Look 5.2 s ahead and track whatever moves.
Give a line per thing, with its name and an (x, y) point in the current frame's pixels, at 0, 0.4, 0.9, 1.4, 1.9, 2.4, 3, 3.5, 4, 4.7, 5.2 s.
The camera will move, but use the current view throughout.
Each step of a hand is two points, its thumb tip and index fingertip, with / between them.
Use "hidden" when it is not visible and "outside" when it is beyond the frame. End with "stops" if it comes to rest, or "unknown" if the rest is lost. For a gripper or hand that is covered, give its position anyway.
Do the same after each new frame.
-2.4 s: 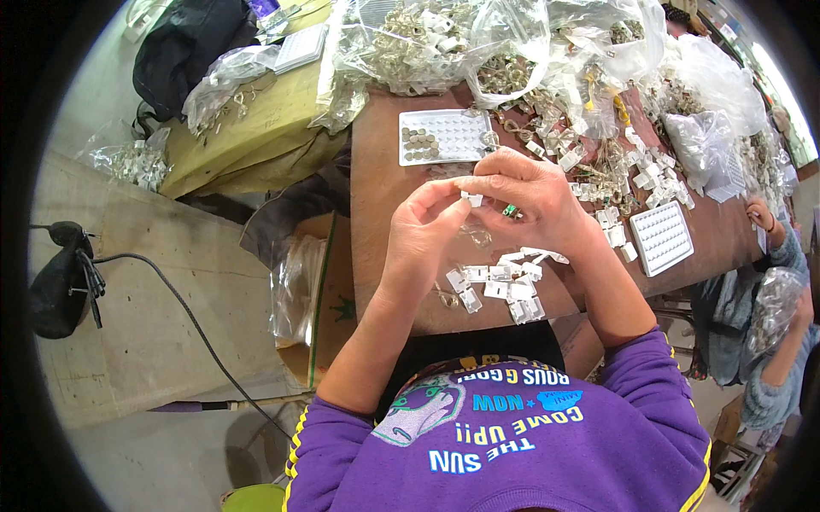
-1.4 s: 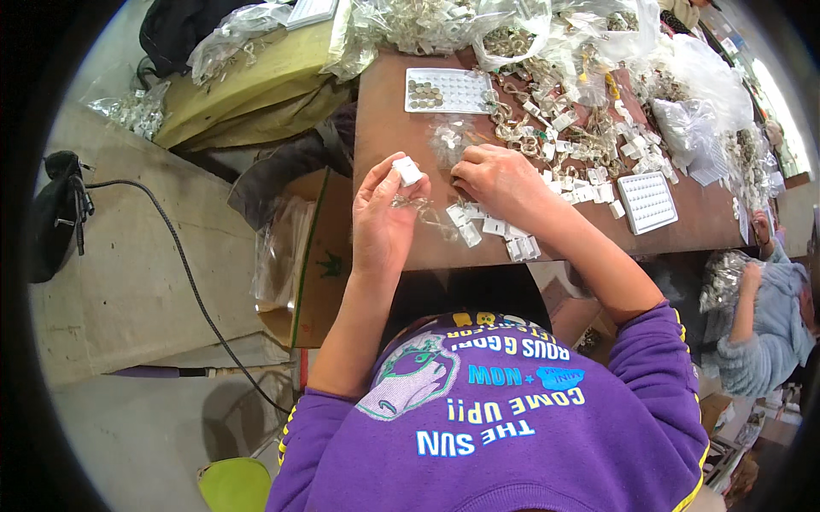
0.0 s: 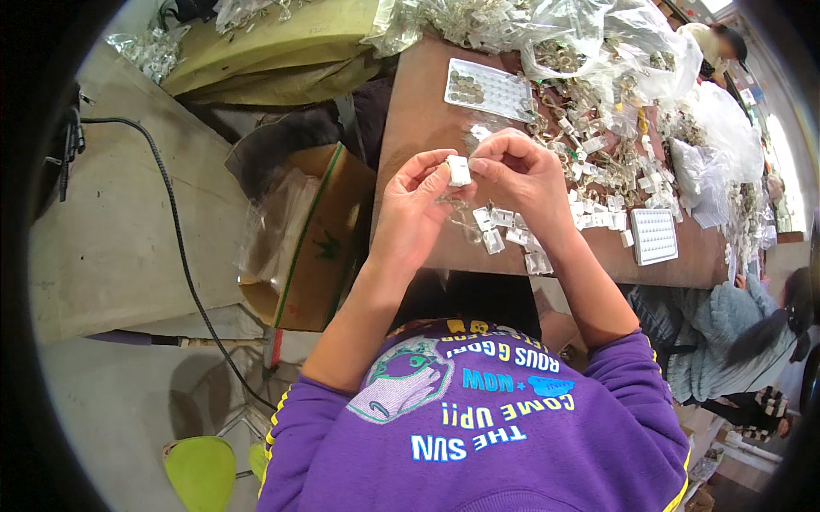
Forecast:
coiled wire light with green circuit board: hidden hidden hidden hidden hidden hidden hidden hidden hidden (550, 153) (541, 134)
left hand: (442, 167)/(453, 154) (451, 171)/(463, 158) (458, 172)/(469, 164) (454, 169)/(466, 164) (455, 170)/(466, 166) (455, 171)/(466, 169) (452, 170)/(463, 167) (455, 177)/(462, 172) outside (538, 90)/(522, 84) (521, 117)/(535, 124)
right hand: (477, 163)/(479, 160) (482, 170)/(488, 166) (485, 179)/(488, 174) (482, 182)/(485, 177) (486, 178)/(489, 173) (484, 180)/(485, 176) (482, 180)/(483, 176) (479, 183)/(481, 176) (541, 133)/(536, 129) (619, 118)/(607, 115) (550, 122)/(554, 92)

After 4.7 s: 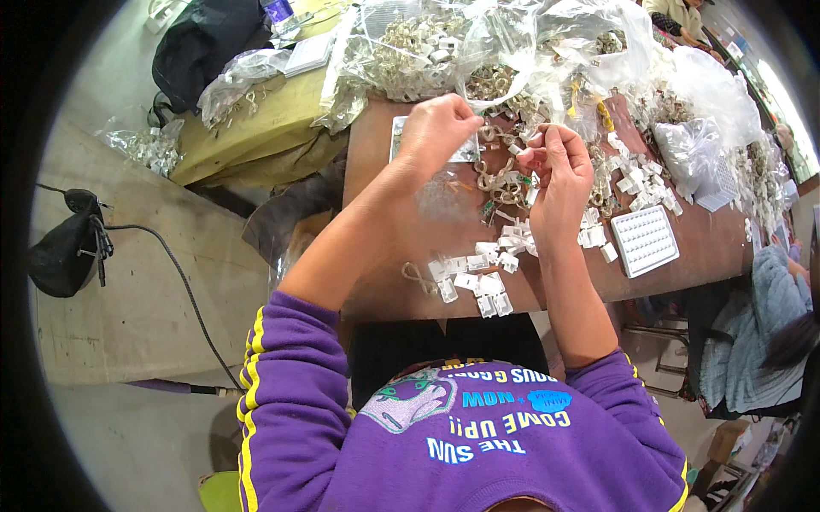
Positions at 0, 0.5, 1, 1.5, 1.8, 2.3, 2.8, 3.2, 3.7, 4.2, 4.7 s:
coiled wire light with green circuit board: (491, 189) (477, 173) (448, 171) (435, 181) (446, 198) (447, 216) (435, 217) (441, 220) (461, 205) (460, 180) (595, 208)
left hand: (481, 124)/(467, 122) (455, 162)/(472, 163) (431, 163)/(427, 150) (411, 153)/(419, 147) (412, 149)/(434, 145) (446, 184)/(454, 186) (443, 181)/(456, 187) (442, 181)/(457, 180) (435, 169)/(444, 164) (455, 162)/(451, 162) (511, 149)/(519, 146)
right hand: (555, 129)/(543, 130) (478, 160)/(478, 127) (462, 181)/(457, 165) (460, 209)/(445, 198) (458, 227)/(453, 211) (461, 195)/(458, 176) (456, 208)/(455, 172) (464, 195)/(463, 169) (461, 189)/(458, 198) (474, 170)/(478, 160) (608, 192)/(609, 184)

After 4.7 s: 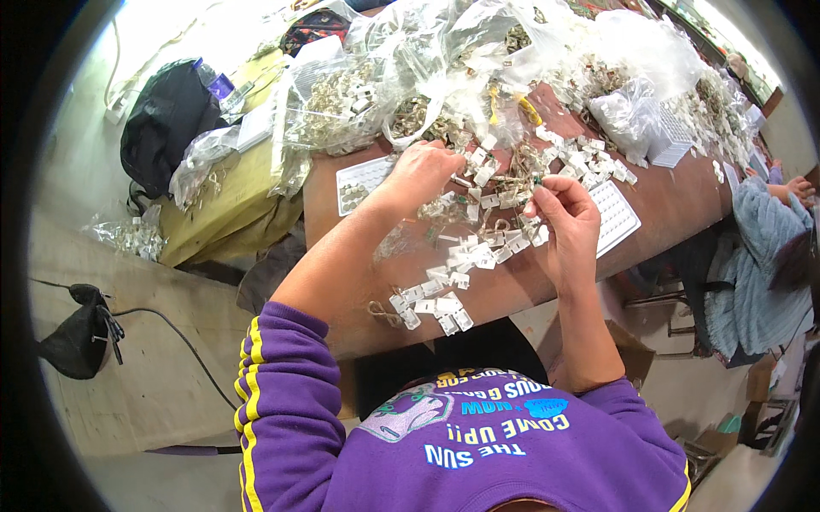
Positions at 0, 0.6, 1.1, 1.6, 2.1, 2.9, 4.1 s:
coiled wire light with green circuit board: (529, 207) (430, 238) (434, 272) (436, 280) hidden hidden (364, 239)
white hinged battery case: hidden (395, 213) (406, 228) (393, 247) (382, 251) (381, 248) (334, 210)
left hand: (448, 172)/(455, 166) (390, 213)/(387, 202) (412, 253)/(398, 237) (402, 267)/(387, 261) (401, 266)/(382, 267) (372, 253)/(378, 256) (328, 218)/(334, 214)
right hand: (535, 189)/(535, 181) (413, 207)/(408, 208) (417, 249)/(421, 250) (414, 261)/(417, 266) (423, 283)/(421, 279) (403, 269)/(400, 263) (355, 183)/(354, 179)

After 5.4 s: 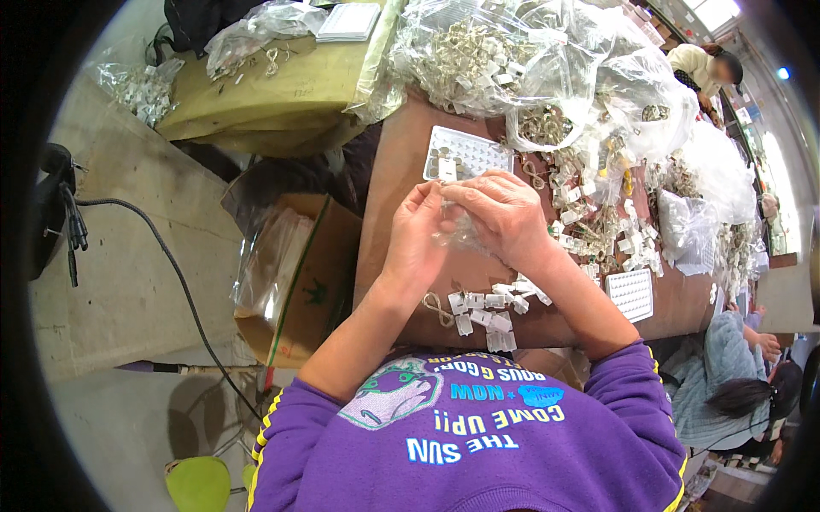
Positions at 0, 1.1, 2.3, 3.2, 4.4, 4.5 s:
coiled wire light with green circuit board: (443, 234) (448, 231) (456, 256) (467, 244) hidden hidden
white hinged battery case: (447, 175) (456, 184) (474, 212) (487, 216) (458, 196) (457, 194)
left hand: (433, 183)/(440, 183) (445, 188)/(448, 186) (457, 199)/(473, 198) (471, 208)/(483, 202) (446, 195)/(453, 180) (446, 195)/(453, 180)
right hand: (462, 195)/(453, 179) (467, 189)/(469, 181) (477, 212)/(481, 194) (492, 227)/(492, 205) (515, 258)/(512, 251) (515, 251)/(513, 245)

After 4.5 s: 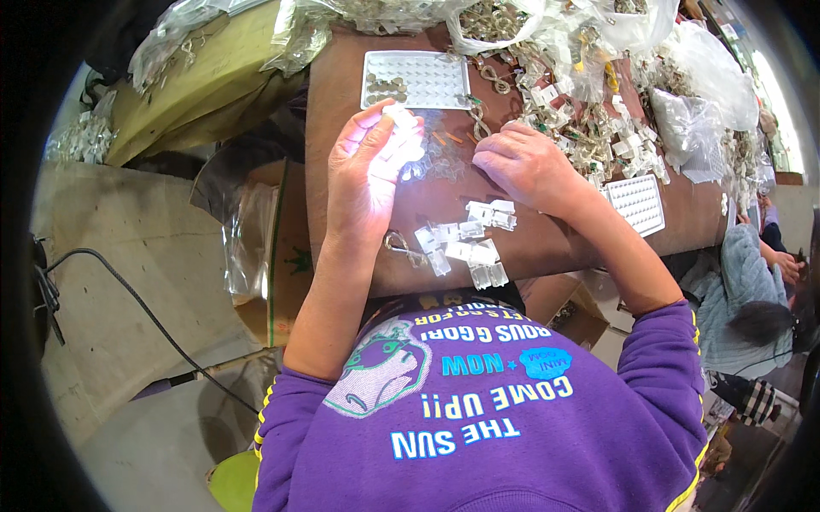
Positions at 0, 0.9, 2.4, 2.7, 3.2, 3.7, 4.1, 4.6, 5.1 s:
white hinged battery case: (398, 116) (441, 142) (449, 152) (442, 147) hidden hidden hidden hidden hidden
coiled wire light with green circuit board: (478, 120) (478, 120) (478, 120) (478, 120) (478, 120) (473, 127) (489, 111) (475, 139) (474, 126)
left hand: (384, 121)/(393, 102) (425, 134)/(442, 122) (440, 143)/(455, 135) (429, 137)/(448, 127) outside (468, 110)/(477, 96) (463, 104)/(463, 90) (440, 121)/(450, 106) (450, 128)/(446, 121)
right hand: (489, 169)/(485, 163) (471, 156)/(467, 144) (466, 153)/(470, 149) (461, 149)/(464, 142) (516, 116)/(516, 110) (586, 95)/(572, 89) (484, 125)/(491, 96) (503, 136)/(493, 129) (486, 148)/(501, 121)

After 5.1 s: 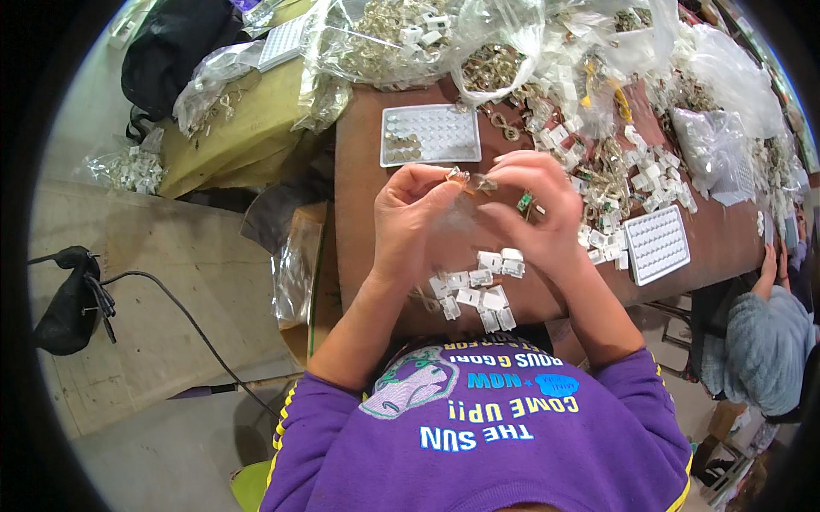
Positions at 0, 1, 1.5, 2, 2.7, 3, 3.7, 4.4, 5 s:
coiled wire light with green circuit board: (474, 182) (501, 209) (489, 229) (492, 237) (473, 256) (470, 228) (459, 221) (421, 212) (392, 205)
white hinged battery case: hidden (475, 202) (453, 188) (454, 186) (477, 198) (451, 179) (447, 184) (447, 180) (365, 163)
left hand: (453, 185)/(450, 177) (458, 207)/(465, 202) (460, 192)/(463, 186) (459, 198)/(454, 187) (476, 224)/(466, 209) (456, 199)/(445, 192) (454, 198)/(441, 192) (433, 187)/(438, 187) (359, 169)/(362, 165)
right hand: (486, 202)/(494, 176) (506, 177)/(506, 168) (486, 194)/(480, 189) (481, 200)/(474, 197) (477, 216)/(472, 211) (477, 199)/(472, 207) (478, 205)/(479, 198) (459, 213)/(462, 206) (424, 134)/(421, 127)

